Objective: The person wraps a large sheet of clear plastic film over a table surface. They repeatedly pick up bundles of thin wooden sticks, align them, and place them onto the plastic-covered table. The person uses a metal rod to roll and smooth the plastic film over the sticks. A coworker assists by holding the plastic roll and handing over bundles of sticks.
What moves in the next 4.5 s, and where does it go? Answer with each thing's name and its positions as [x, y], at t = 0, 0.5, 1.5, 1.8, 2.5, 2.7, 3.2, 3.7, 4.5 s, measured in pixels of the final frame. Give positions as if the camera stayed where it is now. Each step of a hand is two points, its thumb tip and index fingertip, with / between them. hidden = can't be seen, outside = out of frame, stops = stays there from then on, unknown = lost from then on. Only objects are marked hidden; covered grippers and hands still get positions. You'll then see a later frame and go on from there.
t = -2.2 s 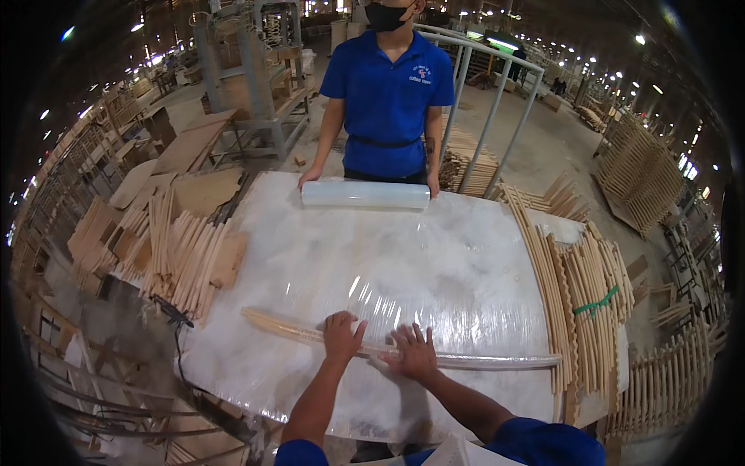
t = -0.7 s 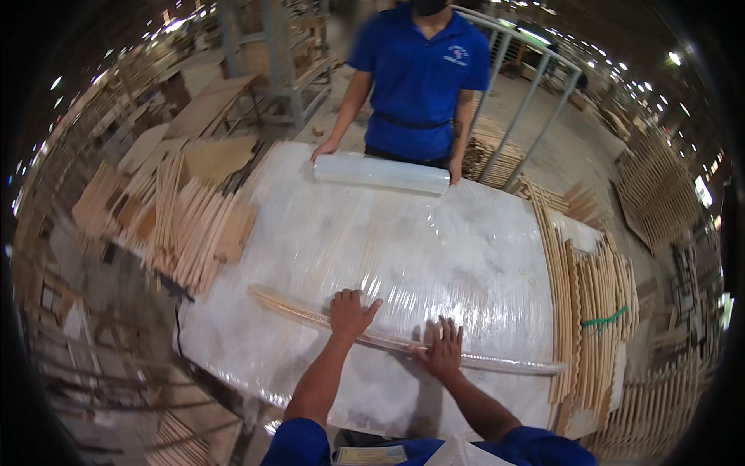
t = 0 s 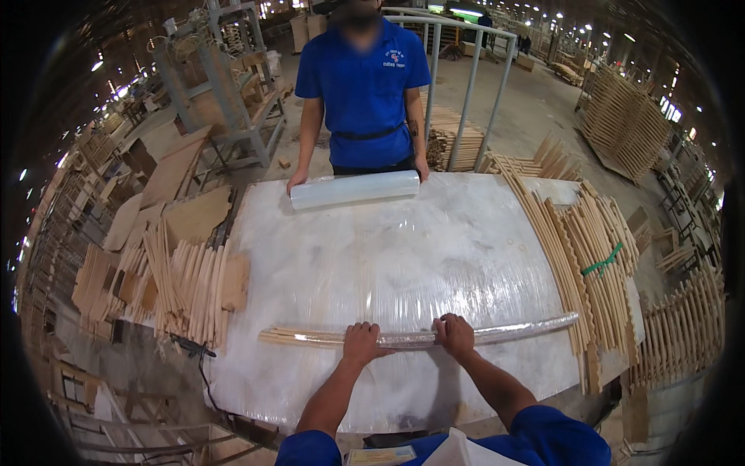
film-wrapped bundle of wooden sticks: [417, 340] [421, 369] [398, 335] [410, 371] [402, 329] [399, 328] [407, 365] [411, 342] [428, 380]
left hand: [394, 354]/[374, 334] [396, 354]/[374, 342] [380, 345]/[365, 328] [384, 374]/[362, 352] [376, 326]/[356, 316] [380, 338]/[356, 319] [386, 374]/[359, 353] [383, 349]/[358, 327] [371, 389]/[346, 369]
right hand: [433, 323]/[441, 323] [417, 380]/[430, 353] [413, 346]/[425, 332] [417, 371]/[426, 357] [400, 316]/[412, 290] [401, 318]/[413, 302] [411, 375]/[424, 357] [405, 335]/[420, 306] [400, 385]/[416, 373]

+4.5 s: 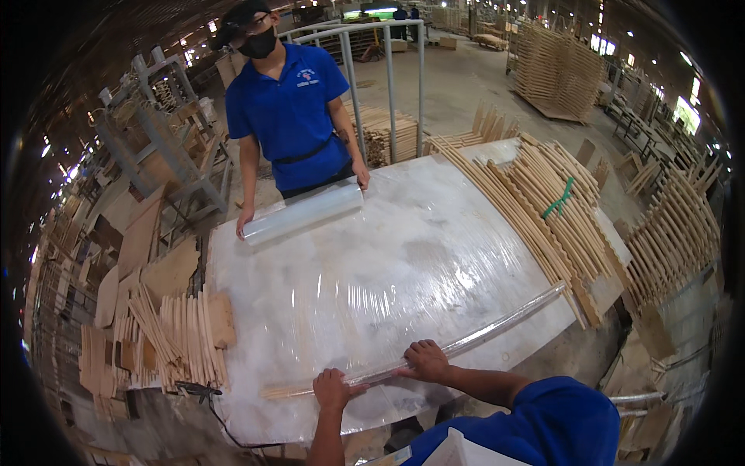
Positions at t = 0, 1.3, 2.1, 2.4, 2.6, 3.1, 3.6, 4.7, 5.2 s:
film-wrapped bundle of wooden sticks: [421, 360] [391, 318] [409, 360] [400, 335] [400, 328] [404, 323] [405, 371] [388, 340] [402, 355]
left hand: [370, 384]/[342, 372] [336, 300]/[318, 297] [376, 380]/[348, 362] [376, 356]/[344, 338] [370, 342]/[341, 321] [366, 322]/[347, 320] [378, 388]/[346, 379] [246, 283]/[229, 300] [257, 273]/[247, 278]
right hand: [396, 372]/[407, 356] [371, 314]/[378, 289] [404, 383]/[403, 355] [393, 342]/[392, 314] [384, 314]/[384, 290] [398, 332]/[403, 312] [403, 383]/[405, 361] [372, 323]/[372, 302] [375, 338]/[377, 320]

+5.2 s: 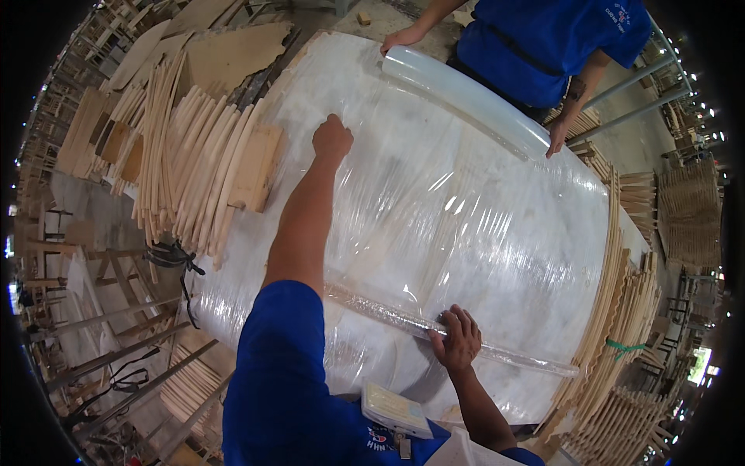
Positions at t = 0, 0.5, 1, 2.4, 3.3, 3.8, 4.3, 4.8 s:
film-wrapped bundle of wooden sticks: [421, 327] [416, 322] [459, 320] [447, 291] stops
crumpled scrap of clear plastic film: [338, 116] [206, 130] [382, 288] [542, 366] [548, 389] [515, 405] [455, 444] [415, 451]
left hand: [349, 126]/[331, 123] [209, 130]/[211, 120] [391, 288]/[379, 264] [557, 353]/[547, 358] [562, 371]/[559, 370] [502, 432]/[507, 414] [456, 443]/[452, 430] [426, 462]/[400, 430]
right hand: [431, 329]/[448, 312] [433, 329]/[450, 316] [444, 338]/[457, 321] [581, 365]/[587, 358] [550, 413]/[560, 401] [514, 392]/[508, 382] [455, 458]/[434, 450] [423, 454]/[416, 452]

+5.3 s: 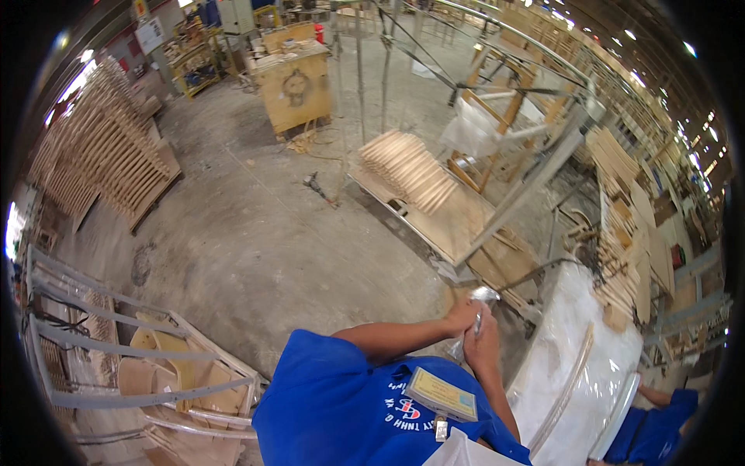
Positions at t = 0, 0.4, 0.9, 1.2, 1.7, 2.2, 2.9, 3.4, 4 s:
crumpled scrap of clear plastic film: [481, 303] [408, 237] [315, 191] [283, 170] [242, 114] [227, 85] [274, 49] [302, 44] hidden
left hand: [482, 302]/[487, 300] [406, 237]/[409, 233] [320, 192]/[314, 185] [288, 179]/[278, 169] [238, 117]/[237, 117] [225, 86]/[226, 87] [270, 51]/[273, 52] [250, 64]/[253, 67] [246, 69]/[248, 72]
right hand: [471, 324]/[482, 306] [415, 257]/[415, 246] [328, 188]/[332, 193] [274, 170]/[282, 178] [237, 116]/[242, 122] [228, 84]/[228, 84] [275, 45]/[276, 51] [302, 40]/[308, 43] [295, 49]/[302, 51]

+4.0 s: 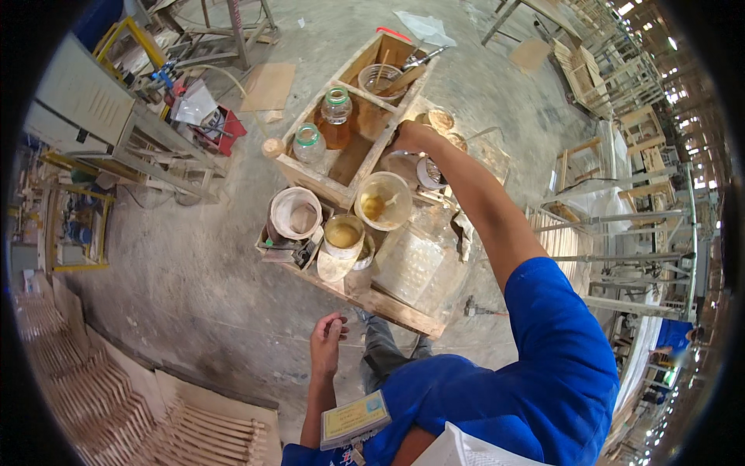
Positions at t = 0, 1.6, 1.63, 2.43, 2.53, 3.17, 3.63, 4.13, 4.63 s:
left hand: [338, 321]/[341, 313] [571, 356]/[566, 354] [570, 363]/[565, 359] [620, 374]/[619, 370] [626, 371]/[627, 366] [632, 366]/[636, 359] [633, 369]/[636, 360] [638, 359]/[639, 351] [634, 359]/[637, 349]
right hand: [383, 154]/[392, 145] [481, 451]/[472, 450] [486, 450]/[478, 448] [579, 432]/[575, 434] [599, 424]/[595, 426] [630, 373]/[632, 375] [629, 377]/[630, 377] stops

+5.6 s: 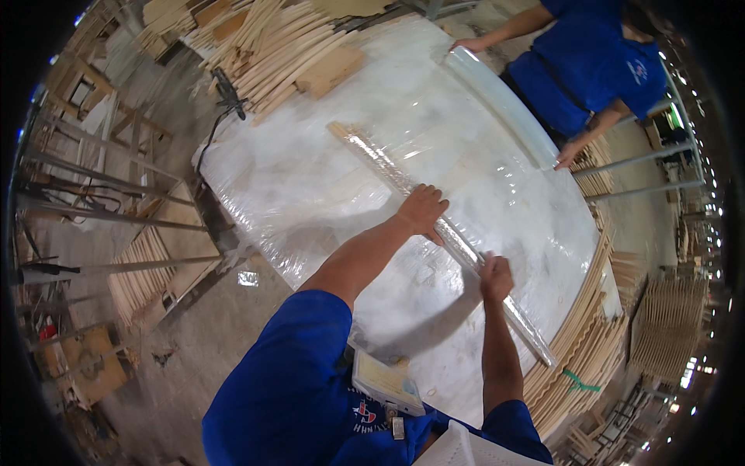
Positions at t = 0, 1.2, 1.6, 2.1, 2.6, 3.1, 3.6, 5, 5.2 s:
film-wrapped bundle of wooden sticks: [452, 238] [437, 252] [398, 290] [429, 263] [440, 245] [407, 292] [441, 245] [430, 260] [437, 255]
left hand: [439, 244]/[439, 206] [434, 265]/[433, 233] [384, 294]/[388, 257] [429, 259]/[428, 233] [429, 258]/[437, 224] [399, 292]/[396, 262] [450, 258]/[445, 226] [433, 264]/[428, 234] [430, 267]/[436, 228]
right hand: [479, 255]/[488, 259] [470, 256]/[476, 265] [423, 295]/[429, 307] [461, 270]/[490, 262] [460, 269]/[479, 269] [415, 319]/[441, 313] [489, 248]/[513, 243] [472, 265]/[498, 255] [491, 249]/[512, 242]

